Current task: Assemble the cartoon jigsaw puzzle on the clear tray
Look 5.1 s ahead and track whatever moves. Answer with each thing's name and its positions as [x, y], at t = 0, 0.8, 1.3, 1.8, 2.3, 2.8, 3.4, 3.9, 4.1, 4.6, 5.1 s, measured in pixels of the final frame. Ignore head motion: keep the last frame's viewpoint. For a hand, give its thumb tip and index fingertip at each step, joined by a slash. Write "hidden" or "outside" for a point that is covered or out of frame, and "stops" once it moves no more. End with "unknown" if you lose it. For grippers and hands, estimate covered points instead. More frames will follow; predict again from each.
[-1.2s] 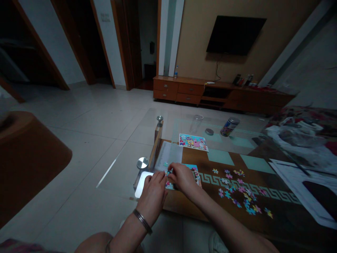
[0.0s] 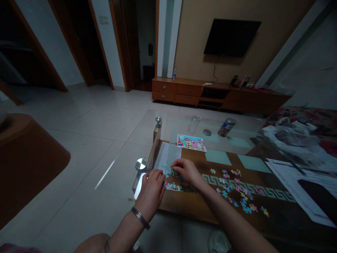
right hand: [174, 169]/[171, 169] [169, 166]/[165, 166] [170, 166]/[165, 166] [169, 169]/[165, 167] [172, 167]/[167, 166] [171, 166]/[168, 165] [173, 172]/[170, 172] [172, 172]/[170, 172] [172, 173]/[170, 172] [174, 173]/[172, 172] [173, 176]/[171, 172]

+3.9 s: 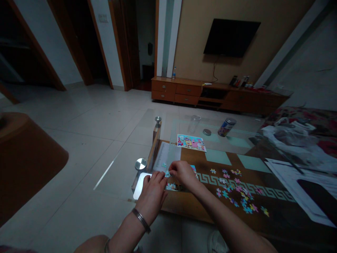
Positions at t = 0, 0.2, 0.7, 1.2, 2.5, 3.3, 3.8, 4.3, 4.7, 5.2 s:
left hand: [164, 191]/[170, 181] [164, 190]/[169, 181] [160, 182]/[166, 175] [166, 190]/[170, 179] [164, 180]/[167, 177] [162, 180]/[166, 179] [161, 179]/[166, 177] [167, 196]/[172, 187] stops
right hand: [172, 172]/[170, 172] [173, 173]/[170, 173] [175, 173]/[172, 172] [173, 176]/[171, 172] [170, 166]/[163, 165] [167, 165]/[164, 163] [163, 163]/[163, 161] [166, 166]/[164, 166] stops

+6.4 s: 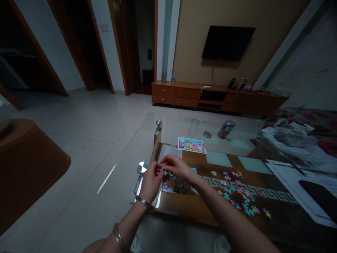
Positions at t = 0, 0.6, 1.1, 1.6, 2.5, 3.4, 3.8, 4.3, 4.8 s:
left hand: [164, 172]/[162, 169] [165, 166]/[161, 166] [165, 165]/[161, 167] [162, 171]/[162, 169] [162, 180]/[164, 179] stops
right hand: [165, 168]/[161, 166] [167, 167]/[165, 167] [165, 166]/[165, 167] [168, 164]/[166, 165] [168, 171]/[165, 171] [168, 170]/[165, 170] [168, 171]/[164, 171] [168, 172]/[165, 171] [173, 163]/[171, 163]

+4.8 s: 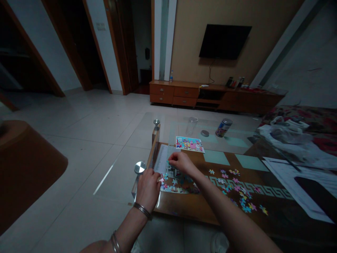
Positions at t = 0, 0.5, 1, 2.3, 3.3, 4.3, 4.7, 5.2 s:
left hand: [159, 180]/[161, 179] [159, 179]/[161, 178] [163, 166]/[163, 162] [157, 165]/[160, 162] [160, 168]/[163, 166] [155, 168]/[160, 163] [155, 169]/[160, 164] [156, 171]/[159, 165]
right hand: [171, 162]/[169, 162] [172, 164]/[169, 164] [169, 161]/[166, 158] [192, 165]/[188, 164] [191, 179]/[189, 176] [192, 175]/[189, 175] [182, 174]/[181, 175] [183, 174]/[180, 174]

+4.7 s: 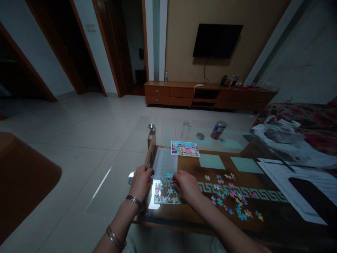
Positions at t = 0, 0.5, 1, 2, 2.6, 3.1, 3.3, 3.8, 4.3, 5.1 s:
left hand: [149, 179]/[154, 173] [150, 181]/[153, 175] [150, 181]/[154, 176] [169, 216]/[168, 195] [169, 214]/[170, 201] [167, 210]/[169, 199] [164, 202]/[167, 195] [148, 187]/[152, 181] [153, 193]/[158, 185] [152, 193]/[157, 184]
right hand: [177, 183]/[175, 184] [178, 183]/[175, 183] [175, 182]/[173, 183] [159, 176]/[154, 177] [158, 179]/[154, 179] [160, 172]/[156, 170] [167, 167]/[164, 167] [180, 175]/[176, 176] [186, 180]/[183, 180] [183, 186]/[181, 182]

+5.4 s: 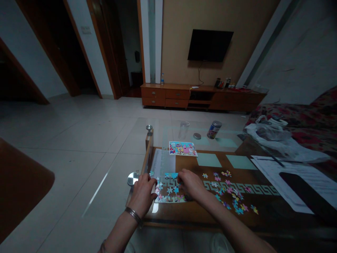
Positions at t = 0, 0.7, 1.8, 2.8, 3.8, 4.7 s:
right hand: [182, 184]/[180, 183] [183, 181]/[180, 182] [169, 181]/[166, 180] [163, 177]/[160, 177] [162, 178]/[159, 178] [163, 182]/[161, 178]

